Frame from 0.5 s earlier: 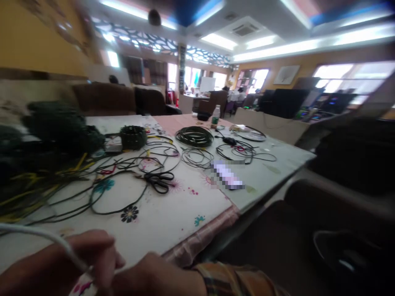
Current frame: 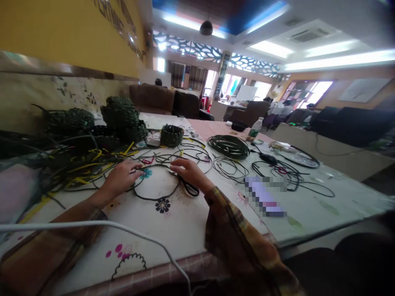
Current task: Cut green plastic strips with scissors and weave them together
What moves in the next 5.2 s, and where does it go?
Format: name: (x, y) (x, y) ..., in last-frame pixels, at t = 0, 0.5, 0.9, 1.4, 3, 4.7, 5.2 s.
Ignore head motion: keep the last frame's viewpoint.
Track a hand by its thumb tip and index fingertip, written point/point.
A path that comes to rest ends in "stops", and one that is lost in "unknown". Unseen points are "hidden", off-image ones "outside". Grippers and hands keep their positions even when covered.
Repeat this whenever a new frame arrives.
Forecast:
black-handled scissors: (187, 184) (201, 171) stops
long green plastic strip: (142, 169) (141, 172) (134, 166) (134, 166) (145, 167) (144, 168) (133, 169)
left hand: (144, 172)/(144, 168) (137, 179)/(134, 182) (130, 164)/(127, 164) (127, 165)/(128, 164) (138, 169)/(137, 168) unknown
right hand: (169, 168)/(169, 167) (192, 171)/(190, 163) (170, 182)/(175, 181) unknown

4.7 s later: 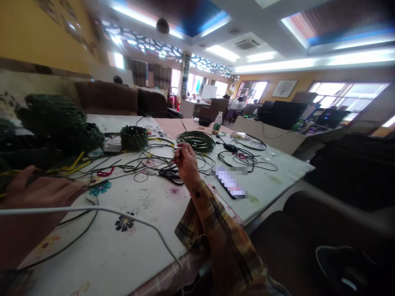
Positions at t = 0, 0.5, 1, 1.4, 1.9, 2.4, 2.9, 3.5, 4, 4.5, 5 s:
black-handled scissors: (169, 173) (169, 173) (169, 173) (164, 173) (167, 181) (157, 167) (115, 204) (112, 214) stops
long green plastic strip: (96, 183) (80, 187) (79, 188) (84, 193) (78, 197) (74, 193) (67, 189) (71, 191) (71, 192) (70, 191) (66, 191)
right hand: (182, 142)/(179, 147) (188, 143)/(189, 149) (190, 127)/(191, 129) (168, 174)/(165, 171) (172, 188)/(166, 175) (153, 180)/(153, 173) (107, 217)/(114, 209) (103, 232)/(110, 222) stops

